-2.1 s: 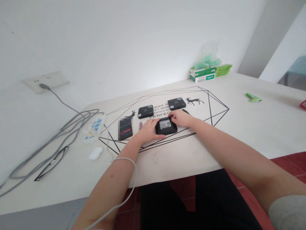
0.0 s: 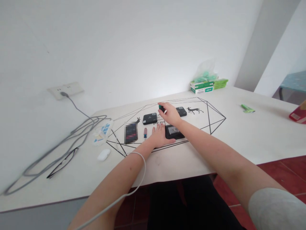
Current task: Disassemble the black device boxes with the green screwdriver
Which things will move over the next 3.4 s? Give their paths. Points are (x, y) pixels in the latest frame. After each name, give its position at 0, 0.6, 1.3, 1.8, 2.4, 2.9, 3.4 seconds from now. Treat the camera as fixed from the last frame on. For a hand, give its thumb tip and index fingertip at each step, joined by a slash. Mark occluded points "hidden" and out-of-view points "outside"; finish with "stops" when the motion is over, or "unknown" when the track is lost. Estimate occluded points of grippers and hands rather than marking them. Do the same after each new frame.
left hand: (176, 140)/(164, 124) (175, 142)/(165, 124) (176, 143)/(166, 124) (175, 143)/(166, 124) (171, 134)/(168, 128) stops

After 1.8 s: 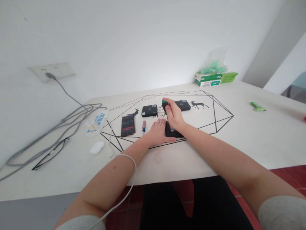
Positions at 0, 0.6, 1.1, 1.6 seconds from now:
left hand: (176, 139)/(167, 119) (173, 129)/(169, 122) stops

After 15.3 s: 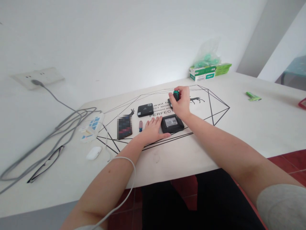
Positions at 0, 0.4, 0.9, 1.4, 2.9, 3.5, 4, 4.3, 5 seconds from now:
green and black screwdriver: (176, 96) (175, 98) (173, 98) (176, 97) (174, 98) (172, 98) (175, 98) (169, 100) (173, 99)
right hand: (171, 94)/(175, 91) (169, 96)/(172, 92) (176, 93)/(173, 93) (170, 93)/(174, 93) (171, 95)/(172, 95) (174, 93)/(170, 94) (169, 95)/(172, 94) (171, 94)/(167, 95) (168, 96)/(171, 96)

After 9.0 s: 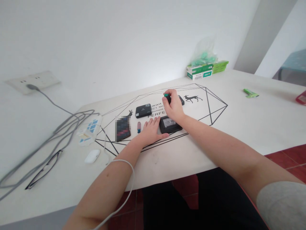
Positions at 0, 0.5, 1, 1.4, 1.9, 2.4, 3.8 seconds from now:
green and black screwdriver: (168, 99) (168, 99) (177, 91) (170, 102) (168, 106) hidden (188, 108)
right hand: (165, 98)/(165, 94) (166, 97)/(165, 94) (175, 90)/(174, 85) (170, 103)/(169, 99) (169, 109)/(167, 105) (170, 111)/(169, 109) (163, 119)/(165, 118)

